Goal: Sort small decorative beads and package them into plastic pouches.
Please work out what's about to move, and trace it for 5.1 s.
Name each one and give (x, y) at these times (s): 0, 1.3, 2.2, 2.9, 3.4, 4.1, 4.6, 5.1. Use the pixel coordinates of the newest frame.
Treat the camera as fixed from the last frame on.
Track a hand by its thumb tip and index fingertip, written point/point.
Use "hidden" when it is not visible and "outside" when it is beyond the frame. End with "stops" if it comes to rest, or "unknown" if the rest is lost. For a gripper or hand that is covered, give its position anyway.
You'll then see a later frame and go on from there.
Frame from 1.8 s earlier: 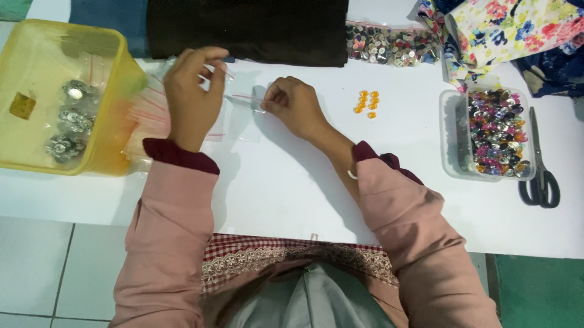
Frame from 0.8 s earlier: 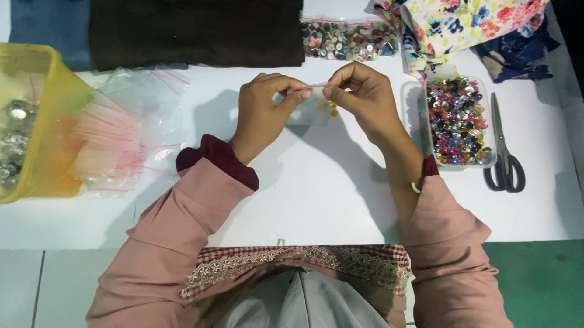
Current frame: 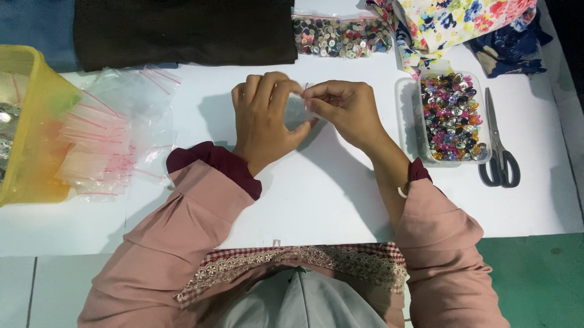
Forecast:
small clear zip pouch: (297, 108) (287, 101) (285, 102) (288, 103) (288, 103) (288, 103) (287, 101) (291, 105)
small bunch of orange beads: hidden (315, 107) (302, 93) hidden hidden hidden hidden hidden
left hand: (304, 116)/(299, 96) (308, 110)/(293, 79) (305, 109)/(296, 79) (310, 111)/(296, 80) (310, 111)/(296, 81) (311, 111)/(297, 81) (309, 110)/(295, 79) (310, 114)/(303, 82)
right hand: (306, 106)/(301, 96) (322, 113)/(317, 100) (305, 93)/(298, 81) (323, 104)/(321, 94) (326, 104)/(325, 98) (321, 107)/(317, 99) (319, 89)/(321, 80) (301, 99)/(302, 89)

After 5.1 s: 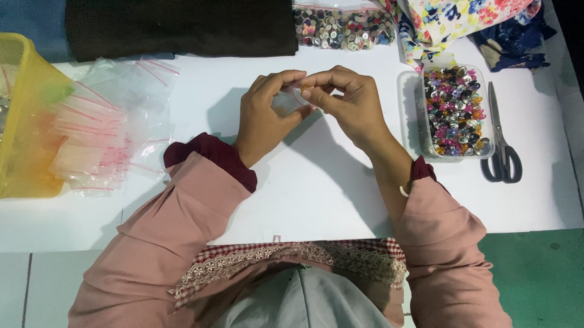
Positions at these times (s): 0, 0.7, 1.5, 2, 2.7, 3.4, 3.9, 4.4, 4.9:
small clear zip pouch: (291, 98) (289, 95) (289, 95) (290, 96) (290, 95) (292, 92) (295, 90) (251, 102) (7, 126)
small bunch of orange beads: hidden (276, 106) (278, 107) (278, 108) (277, 106) hidden hidden (255, 128) (51, 152)
left hand: (311, 107)/(304, 74) (313, 104)/(299, 72) (312, 105)/(300, 73) (312, 106)/(299, 73) (311, 105)/(299, 72) (308, 98)/(304, 71) (299, 89)/(301, 86) (255, 114)/(245, 98) (37, 148)/outside
right hand: (302, 92)/(303, 82) (327, 90)/(322, 80) (313, 79)/(312, 71) (325, 74)/(313, 62) (321, 76)/(319, 69) (326, 89)/(305, 76) (309, 84)/(312, 81) (260, 88)/(259, 89) (22, 132)/(18, 111)

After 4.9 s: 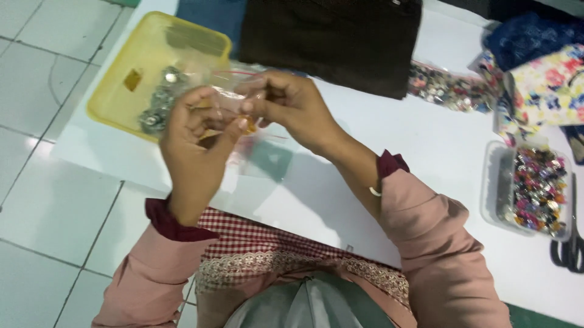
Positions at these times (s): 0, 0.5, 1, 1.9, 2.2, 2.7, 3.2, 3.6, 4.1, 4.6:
small clear zip pouch: (234, 100) (163, 105) (180, 122) hidden hidden hidden hidden hidden hidden hidden
left hand: (243, 120)/(211, 90) (124, 102)/(97, 81) (166, 128)/(163, 135) (203, 98)/(195, 82) (386, 116)/(387, 106) (507, 183)/(518, 178) (530, 191)/(529, 183) (527, 195)/(530, 187) (535, 193)/(536, 190) (515, 173)/(524, 169)
right hand: (243, 107)/(241, 92) (172, 97)/(163, 102) (200, 125)/(190, 113) (221, 84)/(220, 82) (370, 139)/(372, 139) (542, 203)/(542, 191) (553, 198)/(552, 188) (545, 195)/(547, 189) (541, 198)/(546, 193) (547, 183)/(561, 179)

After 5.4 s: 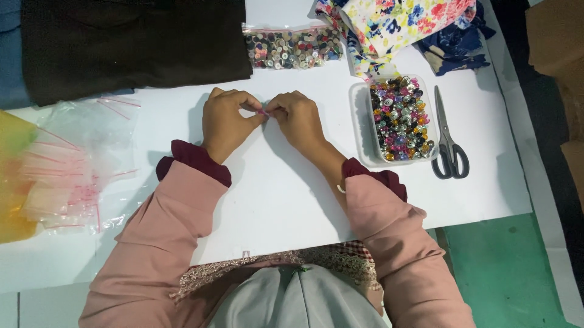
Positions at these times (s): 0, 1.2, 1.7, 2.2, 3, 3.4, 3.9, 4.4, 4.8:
pink bead: hidden hidden hidden (282, 111) (267, 118) (260, 121) stops
pink bead: hidden hidden hidden (325, 107) (288, 115) (272, 119) stops
pink bead: hidden hidden hidden hidden hidden hidden hidden (387, 137) (299, 130)
left hand: (262, 115)/(258, 111) (372, 116)/(369, 118) (375, 115)/(372, 114) (279, 118)/(275, 115) (284, 124)/(285, 113) (375, 146)/(378, 140) (385, 142)/(385, 135) (385, 140)/(384, 135) (298, 132)/(295, 129)
right hand: (275, 109)/(269, 109) (394, 111)/(392, 106) (392, 108)/(393, 103) (326, 113)/(327, 108) (326, 121)/(326, 113) (400, 135)/(396, 128) (403, 138)/(401, 129) (398, 138)/(403, 129) (336, 136)/(339, 130)

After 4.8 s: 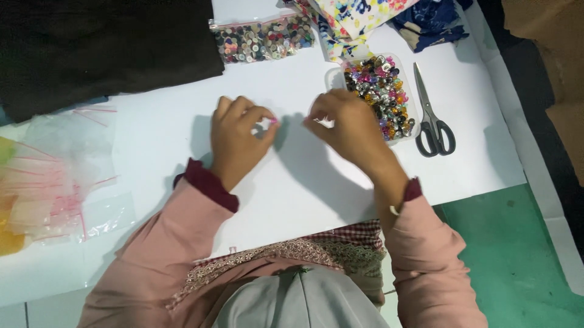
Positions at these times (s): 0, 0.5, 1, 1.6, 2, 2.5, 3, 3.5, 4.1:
pink bead: (275, 121) (238, 123) stops
pink bead: (306, 121) (256, 119) (254, 119) stops
left hand: (274, 124)/(269, 121) (233, 128)/(230, 125) (265, 133)/(268, 124) (369, 130)/(371, 131) (367, 125)/(368, 129) (374, 124)/(374, 126) (372, 121)/(375, 121) (280, 123)/(278, 129) (235, 133)/(231, 131)
right hand: (311, 123)/(313, 117) (260, 118)/(262, 113) (286, 117)/(287, 112) (395, 128)/(394, 122) (389, 131)/(387, 125) (386, 132)/(387, 125) (385, 126)/(392, 117) (297, 123)/(299, 118) (259, 128)/(255, 121)

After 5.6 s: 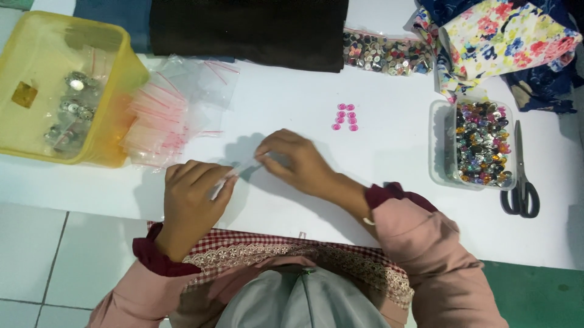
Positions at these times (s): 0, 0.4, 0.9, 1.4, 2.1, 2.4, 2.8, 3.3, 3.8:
small clear zip pouch: (235, 174) (318, 117) (331, 95) (340, 121) (331, 115) (322, 100) (318, 100) (320, 102) (328, 115)
pink bead: (336, 127) (336, 127) (336, 127) (336, 127) (336, 127) (336, 127) (337, 126) (341, 128) (346, 109)
left hand: (234, 177)/(234, 170) (315, 112)/(307, 111) (329, 97)/(330, 93) (339, 116)/(357, 103) (343, 129)/(349, 96) (341, 110)/(333, 79) (339, 112)/(327, 80) (340, 115)/(330, 82) (347, 126)/(345, 97)
right hand: (260, 158)/(258, 157) (331, 122)/(326, 125) (362, 103)/(362, 90) (342, 119)/(346, 113) (347, 111)/(350, 106) (354, 127)/(358, 118) (340, 133)/(340, 123) (336, 132)/(339, 123) (343, 113)/(347, 99)

